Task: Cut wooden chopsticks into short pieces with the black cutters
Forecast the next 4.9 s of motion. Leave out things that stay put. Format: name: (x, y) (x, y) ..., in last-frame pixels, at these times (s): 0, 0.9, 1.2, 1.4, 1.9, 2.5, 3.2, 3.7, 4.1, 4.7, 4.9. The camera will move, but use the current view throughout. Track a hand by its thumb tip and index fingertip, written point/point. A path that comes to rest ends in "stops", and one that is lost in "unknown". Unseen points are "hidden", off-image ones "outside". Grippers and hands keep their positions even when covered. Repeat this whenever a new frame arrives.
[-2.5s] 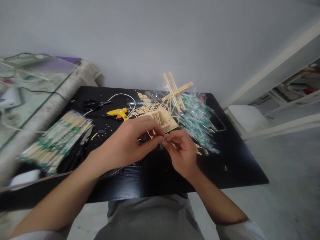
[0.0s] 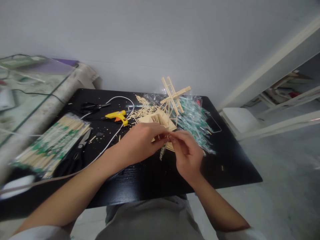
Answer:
black cutters: hidden hidden (128, 161) (128, 161) (128, 161) (128, 161) (128, 161) (128, 161) (125, 145) (142, 136) (142, 139)
wooden chopstick: hidden hidden (144, 113) (130, 103) (140, 111) (159, 157) (157, 161) (161, 151) (160, 137) stops
wooden chopstick: hidden hidden (143, 115) (129, 105) (140, 112) (158, 156) (152, 163) stops
clear and green plastic chopstick wrapper: (163, 149) (163, 149) (178, 161) (194, 135) (197, 133) hidden hidden hidden hidden hidden hidden
left hand: (166, 138)/(168, 140) (164, 134)/(164, 138) (128, 94)/(129, 94) (116, 85)/(112, 83) (129, 96)/(128, 95) (166, 180)/(170, 174) (161, 189)/(163, 183) (121, 173)/(127, 151) (122, 153)/(121, 147) (139, 142)/(137, 138) (137, 145)/(138, 139)
right hand: (174, 139)/(169, 135) (164, 142)/(165, 139) (169, 142)/(169, 140) (193, 120)/(196, 120) (197, 117)/(200, 117) (161, 150)/(157, 148) (154, 163)/(154, 154) (159, 152)/(154, 152) (162, 141)/(156, 135) (155, 134)/(152, 134) (156, 137)/(153, 137)

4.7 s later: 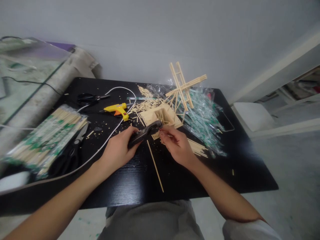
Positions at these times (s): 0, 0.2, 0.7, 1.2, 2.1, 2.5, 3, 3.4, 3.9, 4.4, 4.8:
black cutters: (143, 134) (143, 137) (147, 140) stops
wooden chopstick: (162, 131) (162, 133) (164, 137) (164, 138) (163, 139) (163, 139) stops
left hand: (140, 140)/(139, 135) (138, 143)/(140, 136) (139, 147)/(140, 143) (141, 147)/(141, 142) (142, 147)/(143, 142) (142, 147)/(143, 141) (141, 148)/(142, 145) (138, 149)/(137, 149) (137, 150)/(141, 146) (136, 151)/(139, 150) (136, 149)/(139, 146)
right hand: (159, 133)/(155, 132) (160, 136)/(156, 136) (160, 138)/(158, 143) (159, 139)/(157, 144) (159, 140)/(155, 145) (159, 140)/(155, 144) (159, 140)/(158, 145) (157, 140)/(163, 151) (158, 143)/(162, 152) (159, 142)/(157, 149) (156, 144)/(160, 144)

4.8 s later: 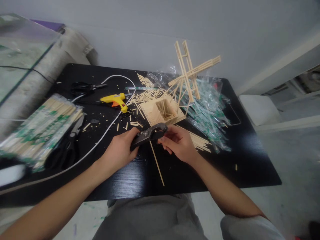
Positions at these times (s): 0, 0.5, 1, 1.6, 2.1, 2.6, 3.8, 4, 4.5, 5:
right hand: (157, 139)/(161, 139) (158, 137)/(162, 143) (160, 138)/(163, 145) (161, 139)/(162, 145) (161, 140)/(160, 147) (161, 139)/(159, 145) (160, 135)/(157, 144) (160, 135)/(157, 143) (159, 135)/(158, 141) (159, 134)/(158, 140)

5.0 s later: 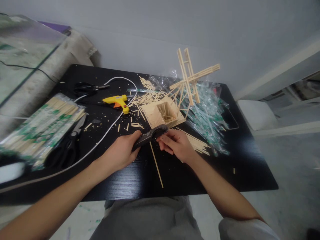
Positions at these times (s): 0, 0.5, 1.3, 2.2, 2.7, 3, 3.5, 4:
black cutters: (148, 136) (140, 128) (119, 119) (122, 115) (136, 114) (141, 119) (133, 126) (134, 127)
wooden chopstick: (163, 140) (168, 149) (154, 138) (145, 148) (149, 144) (147, 139) stops
trimmed wooden stick: hidden hidden (176, 142) (176, 141) (152, 145) (148, 138) stops
left hand: (138, 146)/(137, 145) (146, 139)/(141, 143) (138, 134)/(139, 131) (138, 128)/(137, 134) (145, 128)/(142, 129) (145, 132)/(142, 131) (143, 138)/(141, 136) (144, 139)/(142, 136)
right hand: (160, 136)/(158, 142) (158, 137)/(154, 139) (175, 148)/(184, 150) (185, 144)/(178, 141) (148, 148)/(148, 145) (143, 144)/(142, 142) (142, 144)/(141, 145) (140, 144)/(143, 145)

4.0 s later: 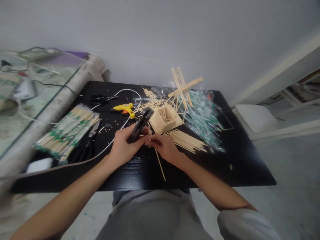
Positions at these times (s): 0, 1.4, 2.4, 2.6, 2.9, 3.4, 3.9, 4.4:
black cutters: (140, 127) (141, 128) (140, 128) (124, 128) (125, 133) (127, 132) (136, 135) (136, 136)
left hand: (148, 136)/(146, 134) (148, 136)/(146, 134) (144, 134)/(143, 135) (124, 135)/(125, 126) (120, 142)/(119, 131) (120, 142)/(119, 129) (124, 143)/(124, 133) (121, 144)/(125, 134)

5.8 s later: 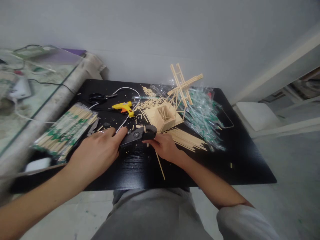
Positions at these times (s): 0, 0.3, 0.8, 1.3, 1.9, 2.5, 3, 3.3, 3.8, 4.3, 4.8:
black cutters: (134, 135) (130, 127) (145, 131) (146, 134) (146, 136) (146, 137) (149, 141) (150, 140) (140, 123) (139, 123) (143, 130)
wooden chopstick: (146, 136) (148, 131) (159, 149) (160, 149) (157, 143) (159, 150) (159, 158) (161, 162) (162, 156) (161, 150) (158, 149)
trimmed wooden stick: (148, 141) (159, 139) (177, 139) hidden hidden hidden hidden hidden hidden hidden hidden
left hand: (112, 143)/(121, 138) (114, 134)/(119, 122) (146, 135)/(137, 136) (146, 137)/(137, 142) (146, 140)/(141, 141) (146, 141)/(139, 144) (146, 140)/(140, 148) (147, 139)/(136, 149) (137, 123)/(132, 139) (145, 131)/(143, 134) (136, 136)/(138, 132)
right hand: (144, 140)/(145, 144) (155, 135)/(151, 134) (166, 148)/(166, 149) (154, 140)/(154, 141) (154, 138)/(154, 145) (155, 140)/(154, 148) (154, 148)/(152, 134) (154, 149)/(153, 133) (156, 143)/(156, 129) (152, 141)/(149, 127) (153, 138)/(153, 134)

